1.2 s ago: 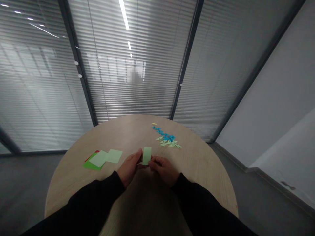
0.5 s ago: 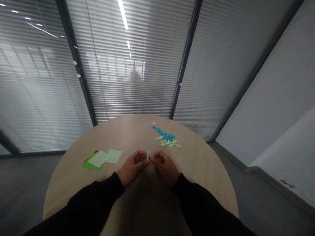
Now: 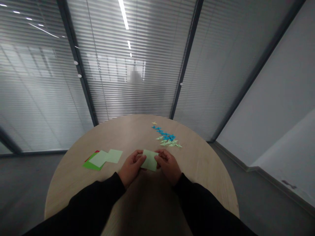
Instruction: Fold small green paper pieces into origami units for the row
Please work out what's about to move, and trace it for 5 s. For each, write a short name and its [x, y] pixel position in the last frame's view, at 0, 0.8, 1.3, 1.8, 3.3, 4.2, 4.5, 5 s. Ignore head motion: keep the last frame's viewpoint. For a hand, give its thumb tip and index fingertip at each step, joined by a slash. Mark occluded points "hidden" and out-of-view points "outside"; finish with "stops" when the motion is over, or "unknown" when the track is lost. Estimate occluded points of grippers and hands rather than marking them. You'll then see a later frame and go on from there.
light green origami paper square: [150, 160] [152, 154] [150, 153] [151, 155] [151, 156] [153, 154] [152, 154] [151, 157]
left hand: [147, 155]/[147, 154] [146, 159]/[146, 156] [146, 157]/[143, 153] [146, 157]/[143, 152] [148, 156]/[148, 156] [151, 160]/[151, 157] [149, 158]/[151, 156] [148, 157]/[147, 153]
right hand: [154, 156]/[156, 153] [159, 156]/[156, 152] [155, 157]/[156, 156] [154, 158]/[153, 158] [153, 156]/[153, 157] [153, 156]/[152, 157] [151, 157]/[150, 158] [153, 159]/[154, 154]

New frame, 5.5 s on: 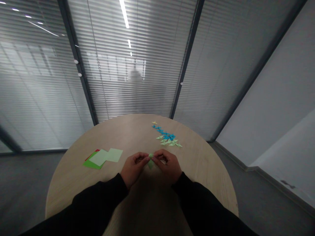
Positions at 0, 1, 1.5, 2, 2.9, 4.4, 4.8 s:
light green origami paper square: [151, 160] [151, 162] [149, 164] [149, 151] [151, 155] stops
left hand: [150, 158]/[150, 158] [151, 158]/[150, 159] [149, 156]/[148, 160] [146, 154]/[146, 157] [152, 158]/[150, 162] [153, 163]/[152, 165] [152, 160]/[149, 167]
right hand: [152, 157]/[154, 158] [152, 158]/[154, 155] [151, 160]/[152, 155] [152, 160]/[155, 147] [153, 158]/[154, 157] [152, 159]/[153, 157] [152, 159]/[153, 152]

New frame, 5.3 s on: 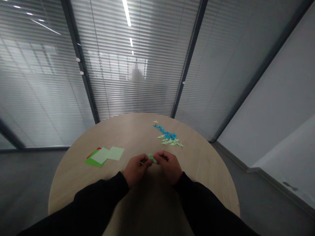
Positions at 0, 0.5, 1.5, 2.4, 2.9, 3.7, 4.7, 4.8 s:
left hand: [152, 160]/[150, 165] [149, 154]/[148, 160] [153, 155]/[153, 161] [155, 160]/[153, 162] [153, 157]/[152, 161] stops
right hand: [154, 155]/[155, 158] [153, 157]/[154, 158] [155, 153]/[156, 158] [155, 157]/[155, 158] [153, 158]/[155, 157] [154, 158]/[151, 154] [153, 162]/[151, 161] [153, 162]/[151, 161]

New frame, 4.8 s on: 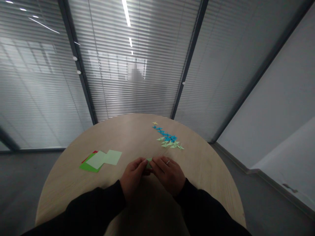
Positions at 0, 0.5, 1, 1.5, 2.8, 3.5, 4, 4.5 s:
right hand: [152, 167]/[150, 165] [151, 168]/[149, 164] [155, 163]/[153, 162] [154, 163]/[152, 164] [153, 164]/[154, 159] [156, 157]/[154, 166] [153, 163]/[154, 167] [153, 165]/[152, 163]

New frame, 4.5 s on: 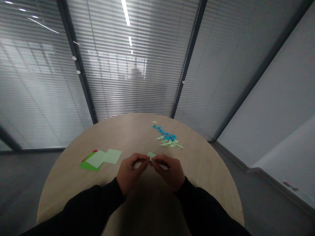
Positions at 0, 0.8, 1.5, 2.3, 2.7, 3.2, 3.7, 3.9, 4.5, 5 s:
left hand: [148, 161]/[149, 160] [152, 164]/[149, 165] [152, 161]/[152, 162] [153, 162]/[153, 166] [153, 161]/[150, 165] [153, 162]/[150, 166] [151, 160]/[151, 159] [152, 161]/[153, 160] [149, 158]/[151, 164] [149, 158]/[151, 164]
right hand: [152, 164]/[151, 161] [153, 161]/[154, 161] [155, 160]/[156, 160] [155, 159]/[158, 159] [155, 160]/[160, 155] [154, 161]/[153, 156] [154, 159]/[152, 158] [154, 161]/[152, 159] [154, 162]/[151, 161] [155, 160]/[152, 157]

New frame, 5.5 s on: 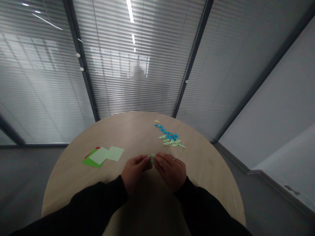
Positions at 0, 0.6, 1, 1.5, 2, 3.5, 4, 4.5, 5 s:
right hand: [156, 161]/[153, 158] [157, 165]/[151, 161] [156, 165]/[150, 163] [153, 160]/[155, 162] [151, 162]/[156, 164] [156, 161]/[153, 159] [155, 159]/[156, 160] [155, 158]/[157, 159] [155, 159]/[159, 156]

